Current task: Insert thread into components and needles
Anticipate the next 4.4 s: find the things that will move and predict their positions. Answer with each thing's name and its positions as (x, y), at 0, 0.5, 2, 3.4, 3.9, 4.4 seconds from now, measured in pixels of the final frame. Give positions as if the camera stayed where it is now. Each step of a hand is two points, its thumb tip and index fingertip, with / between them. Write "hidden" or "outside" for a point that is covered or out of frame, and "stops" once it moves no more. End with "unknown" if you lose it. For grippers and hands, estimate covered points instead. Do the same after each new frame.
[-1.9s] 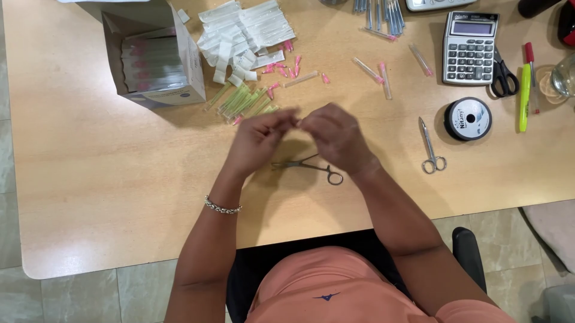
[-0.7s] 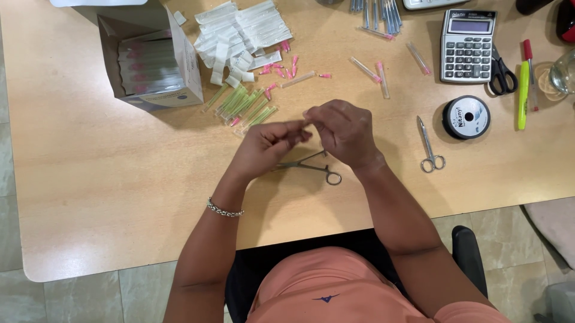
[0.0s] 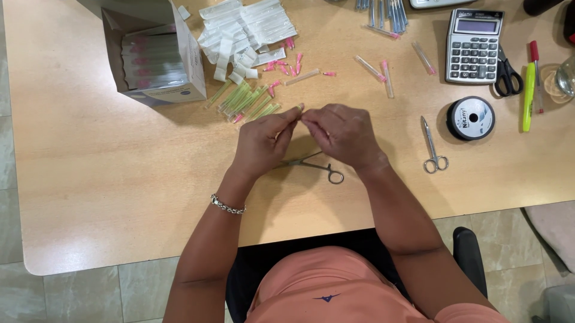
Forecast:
coiled green thread with metal tip: (300, 110) (302, 118) (298, 125) (303, 124) (291, 133) (293, 129)
left hand: (296, 123)/(300, 115) (301, 123)/(303, 117) (298, 119)/(298, 108) (301, 131)/(296, 119) (298, 132)/(297, 121) (291, 136)/(291, 122)
right hand: (305, 119)/(306, 117) (314, 112)/(312, 115) (300, 128)/(300, 134) (312, 118)/(313, 120) (293, 141)/(290, 125) (296, 133)/(293, 129)

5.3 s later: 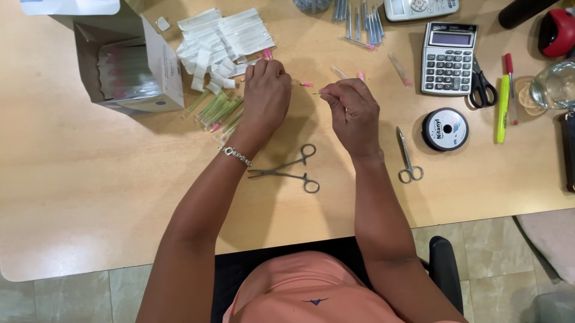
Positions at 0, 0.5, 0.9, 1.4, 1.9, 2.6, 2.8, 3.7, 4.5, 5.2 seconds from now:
clear plastic needle cap: (288, 103) (284, 113) (288, 116) (288, 118) (288, 126) (283, 115) (283, 114) (285, 113) (286, 121) (282, 132)
coiled green thread with metal tip: (318, 93) (299, 107) (298, 112) (293, 116) (293, 123) (294, 112) (293, 110) (293, 108) (292, 119) (292, 131)
left hand: (276, 85)/(278, 91) (288, 114)/(291, 109) (291, 119)/(294, 113) (291, 119)/(293, 114) (289, 124)/(290, 123) (282, 117)/(288, 109) (282, 117)/(287, 108) (283, 117)/(286, 108) (290, 122)/(291, 118) (287, 137)/(286, 137)
right hand: (327, 91)/(324, 91) (303, 105)/(304, 106) (303, 109)/(303, 111) (298, 111)/(299, 113) (288, 128)/(288, 117) (301, 110)/(299, 102) (297, 114)/(302, 103) (303, 110)/(302, 110) (295, 117)/(299, 120) (290, 140)/(290, 123)

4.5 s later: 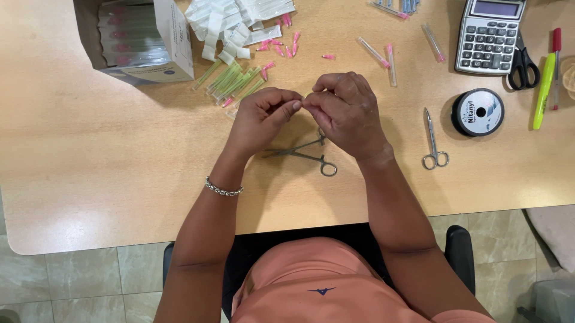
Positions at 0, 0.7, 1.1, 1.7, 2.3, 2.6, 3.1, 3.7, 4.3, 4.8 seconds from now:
clear plastic needle cap: (297, 103) (296, 114) (298, 118) (299, 121) (299, 120) (299, 120) (300, 118) (301, 117) (304, 107) (307, 101)
coiled green thread with metal tip: (303, 100) (305, 112) (305, 119) (305, 124) (305, 120) (304, 120) (305, 117) (304, 116) (308, 106) (308, 99)
left hand: (301, 104)/(301, 99) (297, 120)/(295, 120) (296, 125)/(298, 123) (294, 129)/(295, 126) (292, 127)/(294, 124) (292, 126)/(294, 123) (300, 119)/(300, 116) (296, 120)/(297, 119) (296, 107)/(302, 103) (297, 112)/(302, 105)
right hand: (307, 98)/(311, 102) (301, 124)/(302, 105) (298, 127)/(300, 114) (300, 128)/(299, 118) (301, 122)/(301, 116) (301, 120)/(299, 114) (299, 114)/(300, 115) (299, 120)/(300, 116) (309, 107)/(312, 103) (311, 97)/(313, 93)

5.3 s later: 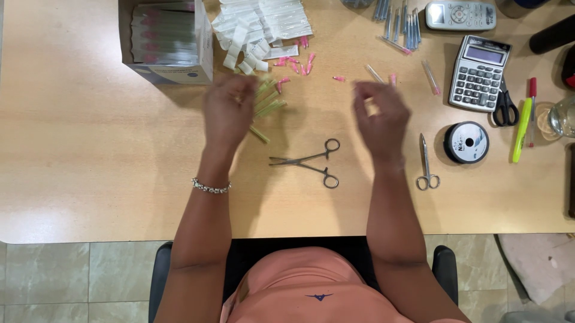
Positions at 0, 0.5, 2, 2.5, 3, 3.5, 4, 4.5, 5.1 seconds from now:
black spool of green nylon thread: (466, 143) (466, 143) (466, 143) (455, 141) (415, 136) (374, 139) (369, 141) (366, 138) (374, 151)
needle with pink hub: (376, 76) (387, 83) hidden (366, 142) stops
clear plastic needle cap: (373, 72) (380, 75) (332, 124) (329, 121) (335, 104) stops
left hand: (255, 87)/(258, 81) (246, 83)/(240, 75) (315, 127)/(323, 117) (312, 125)/(313, 112) (368, 158)/(371, 141) (355, 138)/(359, 124) (338, 137)/(344, 130) (311, 121)/(319, 129) (226, 103)/(243, 102)
right hand: (359, 90)/(356, 86) (388, 91)/(399, 83) (388, 137)/(389, 127) (429, 138)/(474, 124) (387, 165)/(441, 106) (349, 157)/(380, 115) (346, 167)/(393, 108) (369, 138)/(375, 118) (360, 152)/(363, 133)

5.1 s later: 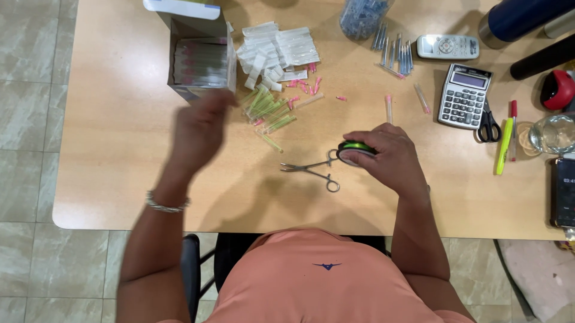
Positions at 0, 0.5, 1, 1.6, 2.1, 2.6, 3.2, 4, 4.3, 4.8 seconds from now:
black spool of green nylon thread: (358, 153) (365, 172) (390, 167) (434, 176) (445, 147) (456, 146) stops
small steel scissors: (423, 179) (423, 179) (423, 179) (423, 179) (423, 179) (419, 171) (411, 154) (422, 160) stops
needle with pink hub: (359, 148) (359, 148) (359, 148) (359, 148) (359, 148) (359, 148) (359, 148) (359, 148) (351, 139) (337, 122)
right hand: (346, 153)/(348, 135) (357, 165)/(349, 155) (377, 153)/(374, 151) (408, 162)/(407, 157) (412, 137)/(415, 132) (403, 191)/(413, 184) (386, 162)/(386, 170) (397, 161)/(402, 157) (402, 148)/(404, 145) (425, 168)/(432, 164)

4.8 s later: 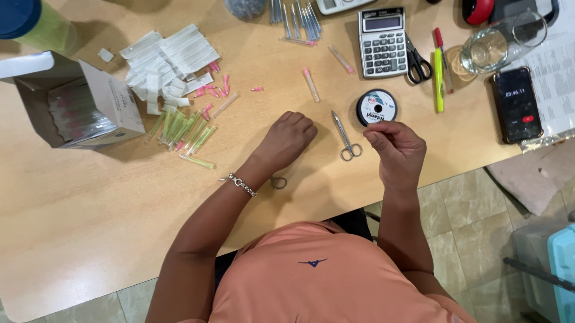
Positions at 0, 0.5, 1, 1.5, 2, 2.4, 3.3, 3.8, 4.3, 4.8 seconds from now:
needle with pink hub: (268, 117) (236, 103) (224, 120) (230, 124) (233, 127) (231, 127) (231, 130) (260, 137) (282, 147) (262, 144)
left hand: (309, 135)/(310, 133) (234, 108)/(229, 97) (200, 125)/(195, 112) (210, 129)/(204, 121) (212, 132)/(207, 124) (212, 132)/(207, 125) (212, 134)/(205, 126) (248, 143)/(214, 118) (269, 151)/(246, 121) (251, 144)/(248, 135)
right hand: (368, 134)/(374, 127) (317, 128)/(324, 125) (281, 135)/(281, 140) (270, 143)/(267, 151) (266, 145)/(266, 151) (255, 148)/(255, 147) (264, 154)/(273, 141) (258, 155)/(265, 128) (272, 135)/(273, 134) (383, 60)/(390, 61)

